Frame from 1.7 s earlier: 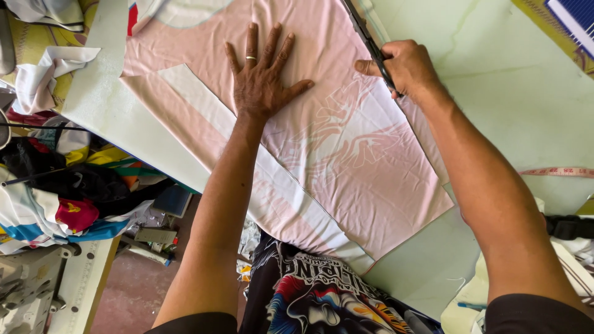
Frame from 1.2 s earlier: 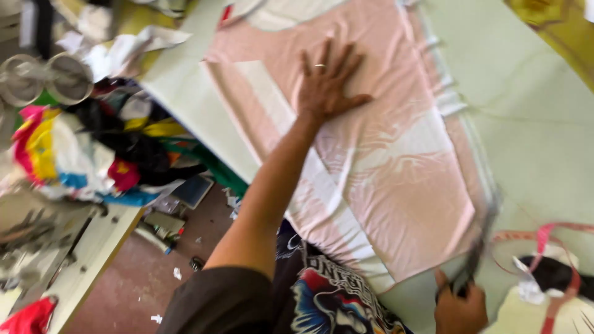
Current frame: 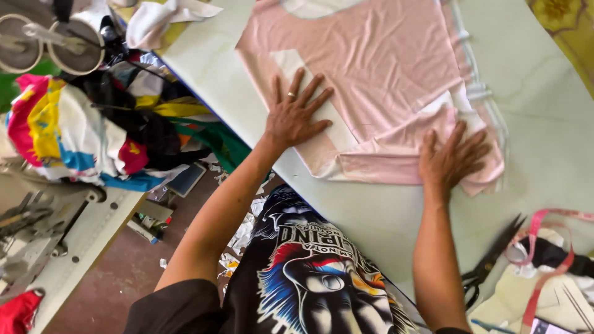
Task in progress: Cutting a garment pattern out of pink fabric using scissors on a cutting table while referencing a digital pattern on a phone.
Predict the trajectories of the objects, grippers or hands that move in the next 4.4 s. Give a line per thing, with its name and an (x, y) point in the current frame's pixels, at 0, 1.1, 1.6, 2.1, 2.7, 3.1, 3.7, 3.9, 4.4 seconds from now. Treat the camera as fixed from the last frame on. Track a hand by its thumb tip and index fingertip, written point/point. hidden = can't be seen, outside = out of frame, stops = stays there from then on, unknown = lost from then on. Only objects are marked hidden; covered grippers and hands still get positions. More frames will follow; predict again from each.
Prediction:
pink fabric garment panel: (371, 97) (450, 139) (437, 138) (401, 150) stops
black tailor's scissors: (490, 260) (490, 260) (490, 260) (464, 271) (413, 268) (308, 229) (311, 195) stops
white and pink fabric offcut: (316, 7) (390, 69) (371, 109) (377, 73) stops
left hand: (334, 125)/(334, 88) (385, 123)/(384, 90) (434, 60)/(440, 43) unknown
right hand: (432, 131)/(465, 122) (497, 167)/(528, 153) (398, 210)/(428, 193) (432, 275)/(446, 274) (378, 271)/(400, 273) (294, 229)/(280, 219) (287, 192)/(277, 200) stops

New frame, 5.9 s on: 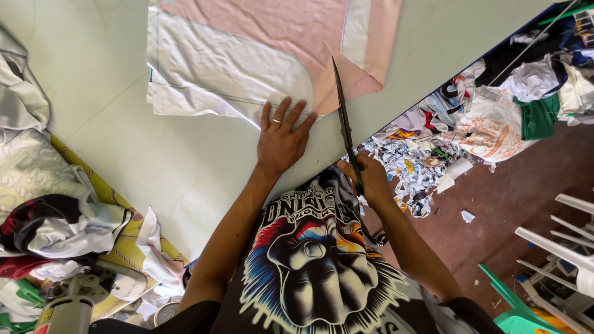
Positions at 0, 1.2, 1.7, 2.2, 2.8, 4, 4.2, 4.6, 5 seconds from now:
black tailor's scissors: (346, 132) (373, 79) (363, 56) (329, 36) (277, 3) (200, 7) (191, 1) outside outside
white and pink fabric offcut: (230, 71) (230, 71) (230, 71) (230, 71) (230, 71) (230, 71) (230, 71) (230, 71) (249, 69)
left hand: (306, 125)/(315, 116) (316, 111)/(310, 108) (312, 103)/(298, 100) (310, 103)/(298, 102) (308, 103)/(297, 101) (306, 104)/(295, 101) (307, 104)/(296, 102) (299, 104)/(292, 103) (321, 71)/(318, 61)
right hand: (338, 162)/(349, 176) (378, 122)/(397, 126) (384, 94)/(401, 95) (359, 72)/(381, 70) (320, 50)/(345, 46) (259, 30)/(287, 25) (240, 25)/(273, 18) (270, 29)/(295, 25) (448, 17)/(473, 2)

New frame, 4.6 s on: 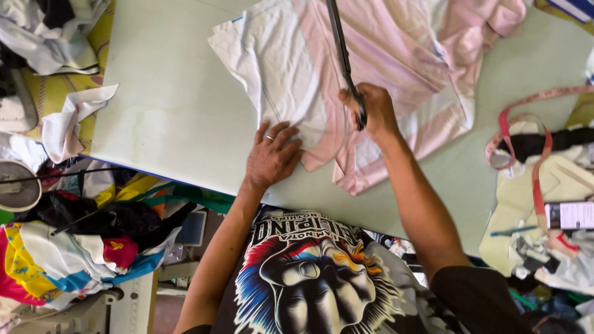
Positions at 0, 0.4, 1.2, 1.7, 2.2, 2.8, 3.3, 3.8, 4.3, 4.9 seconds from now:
pink fabric garment panel: (418, 65) (418, 65) (348, 85) (312, 103) (313, 96) (275, 100) (324, 105) (319, 97) (321, 91) (308, 99)
black tailor's scissors: (344, 63) (469, 191) (481, 219) stops
white and pink fabric offcut: (283, 74) (299, 95) (485, 234) (506, 242) stops
long narrow pink and white fabric strip: hidden hidden hidden hidden outside outside outside outside outside (476, 134)
left hand: (302, 150)/(299, 144) (338, 149)/(343, 143) (244, 143)/(255, 142) (206, 131)/(198, 112) (172, 133)/(175, 128) outside unknown
right hand: (337, 93)/(352, 108) (427, 203)/(446, 211) (525, 260)/(548, 257) (343, 160)/(343, 153) (285, 165)/(283, 157) (310, 215)/(304, 181) (511, 259)/(517, 238) (389, 215)/(394, 199) (444, 17)/outside (462, 197)/(459, 202)

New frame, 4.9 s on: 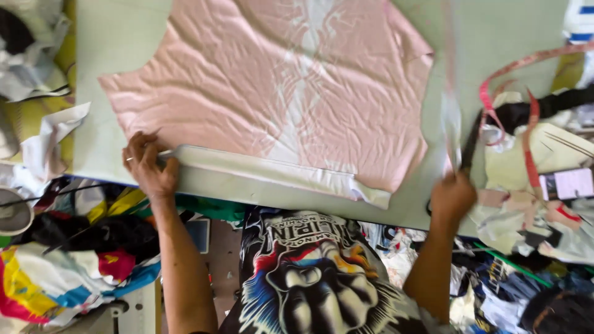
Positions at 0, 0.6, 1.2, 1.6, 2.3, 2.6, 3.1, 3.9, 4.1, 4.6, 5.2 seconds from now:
pink fabric garment panel: (283, 93) (302, 64) (301, 56) (326, 65) (250, 80) (257, 109) (279, 74) (284, 114) (288, 98) (290, 115) (314, 193)
long narrow pink and white fabric strip: (451, 107) (459, 146) stops
left hand: (172, 161)/(166, 152) (102, 55)/(113, 47) (156, 128)/(167, 121) (210, 157)/(216, 150) (209, 165)/(214, 163) (209, 178)/(220, 171) (127, 103)/(89, 83) (231, 111)/(223, 88) (272, 146)/(273, 122) (264, 133)/(274, 127) (304, 223)/(322, 179)
right hand: (452, 174)/(450, 179) (452, 89)/(476, 82) (450, 167)/(449, 132) (420, 149)/(423, 114) (316, 161)/(308, 160) (316, 187)/(304, 181) (459, 104)/(458, 88) (369, 127)/(375, 111) (344, 145)/(347, 135) (303, 178)/(308, 154) (335, 198)/(329, 191)

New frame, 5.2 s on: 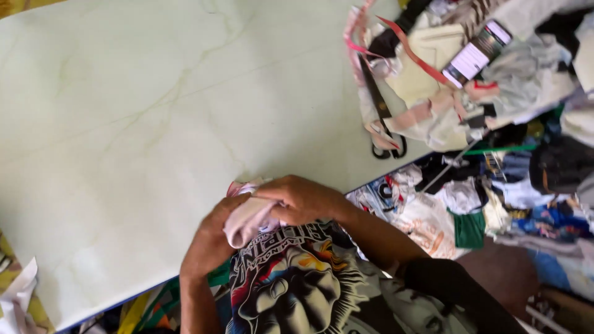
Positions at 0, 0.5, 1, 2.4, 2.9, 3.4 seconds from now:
pink fabric garment panel: (251, 213) (116, 128) (145, 142) (147, 155) (147, 155) (156, 158)
long narrow pink and white fabric strip: (362, 88) (358, 94) (372, 142) hidden hidden hidden
left hand: (257, 243)/(249, 198) (154, 168)/(142, 156) (187, 174)/(187, 162) (205, 191)/(186, 173) (203, 191)/(185, 173) (214, 191)/(202, 173)
right hand: (270, 206)/(263, 203) (382, 138)/(378, 135) (401, 180)/(397, 177) unknown

